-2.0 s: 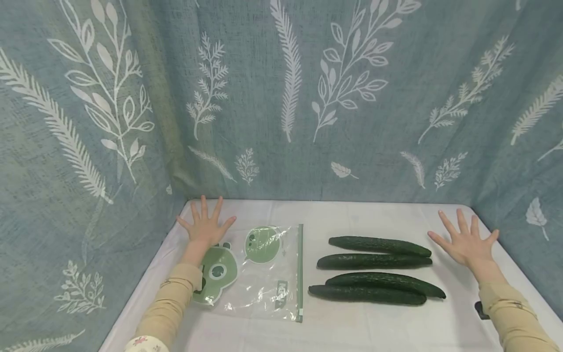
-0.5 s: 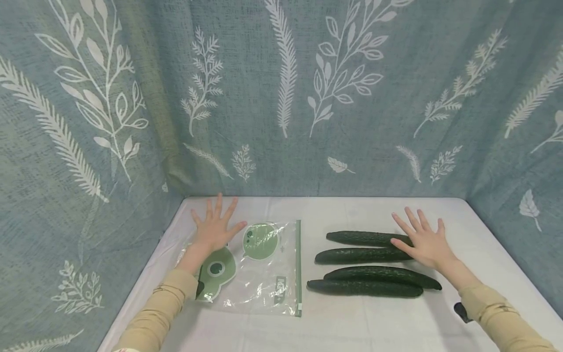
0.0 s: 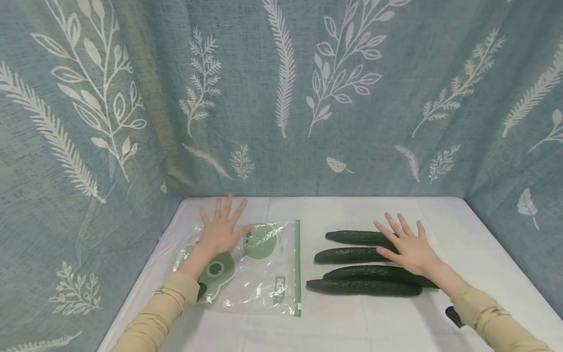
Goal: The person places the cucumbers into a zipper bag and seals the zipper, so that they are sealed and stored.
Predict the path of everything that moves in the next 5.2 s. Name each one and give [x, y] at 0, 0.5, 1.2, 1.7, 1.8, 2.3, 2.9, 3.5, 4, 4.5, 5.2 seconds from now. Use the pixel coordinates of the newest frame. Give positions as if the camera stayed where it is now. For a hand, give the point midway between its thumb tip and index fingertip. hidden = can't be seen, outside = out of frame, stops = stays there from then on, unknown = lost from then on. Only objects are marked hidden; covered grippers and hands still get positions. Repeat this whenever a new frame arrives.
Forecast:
clear zipper bag with green dinosaur print: [241, 267] [241, 267] [241, 267] [241, 267] [241, 267] [241, 267] [241, 267] [242, 257] [245, 254] stops
right hand: [361, 234] [346, 244] [326, 258] [312, 271] [308, 274] [294, 282] [287, 289] [280, 298] stops

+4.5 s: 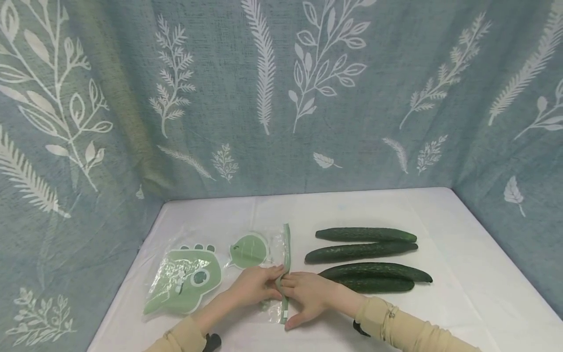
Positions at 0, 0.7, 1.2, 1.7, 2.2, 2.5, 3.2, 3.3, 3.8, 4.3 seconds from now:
left hand: [274, 279] [272, 275] [269, 274] stops

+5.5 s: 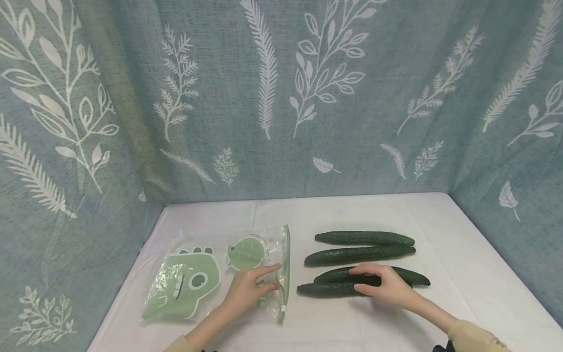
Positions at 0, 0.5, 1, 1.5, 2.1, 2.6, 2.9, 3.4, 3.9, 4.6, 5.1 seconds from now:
right hand: [338, 275] [361, 278] [369, 284] [366, 287] [369, 290] [369, 290] [368, 291] [368, 291] [368, 289] [370, 283] [369, 282]

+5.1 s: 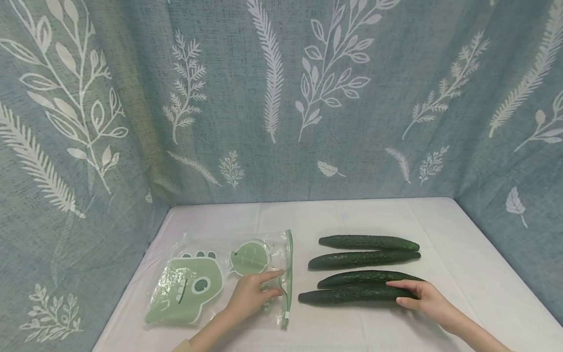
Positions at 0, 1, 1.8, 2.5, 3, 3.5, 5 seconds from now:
dark green cucumber: [358, 293] [355, 280] [344, 280] [331, 283] [318, 286] [307, 285] [270, 283]
right hand: [374, 287] [373, 277] [360, 276] [347, 276] [334, 279] [326, 279] [286, 278]

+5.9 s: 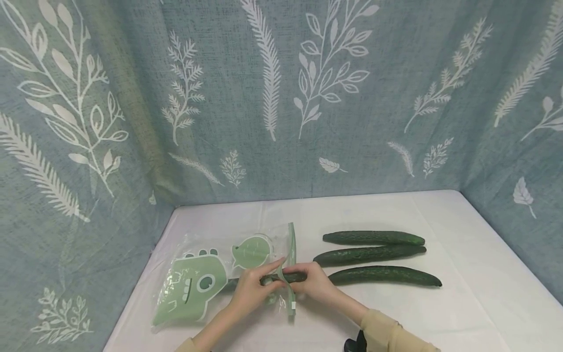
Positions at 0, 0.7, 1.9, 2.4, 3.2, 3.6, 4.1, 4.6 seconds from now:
dark green cucumber: [263, 281] [249, 283] [248, 289] [248, 289] [247, 288] [238, 290] stops
right hand: [272, 275] [266, 269] [267, 286] [267, 287] [272, 282] [281, 280] [294, 278] [309, 280]

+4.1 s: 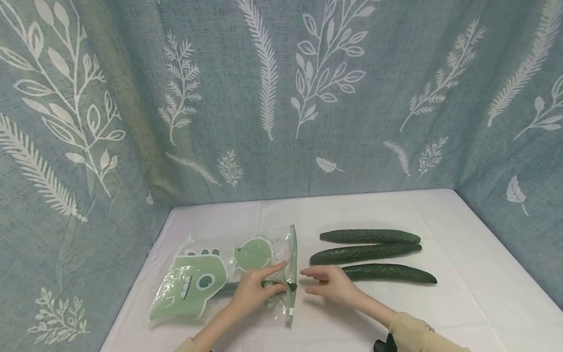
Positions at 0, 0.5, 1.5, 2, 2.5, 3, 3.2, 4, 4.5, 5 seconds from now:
right hand: [291, 277] [306, 278] [338, 269] [354, 264] [370, 260] [385, 260] [388, 261] [388, 271] stops

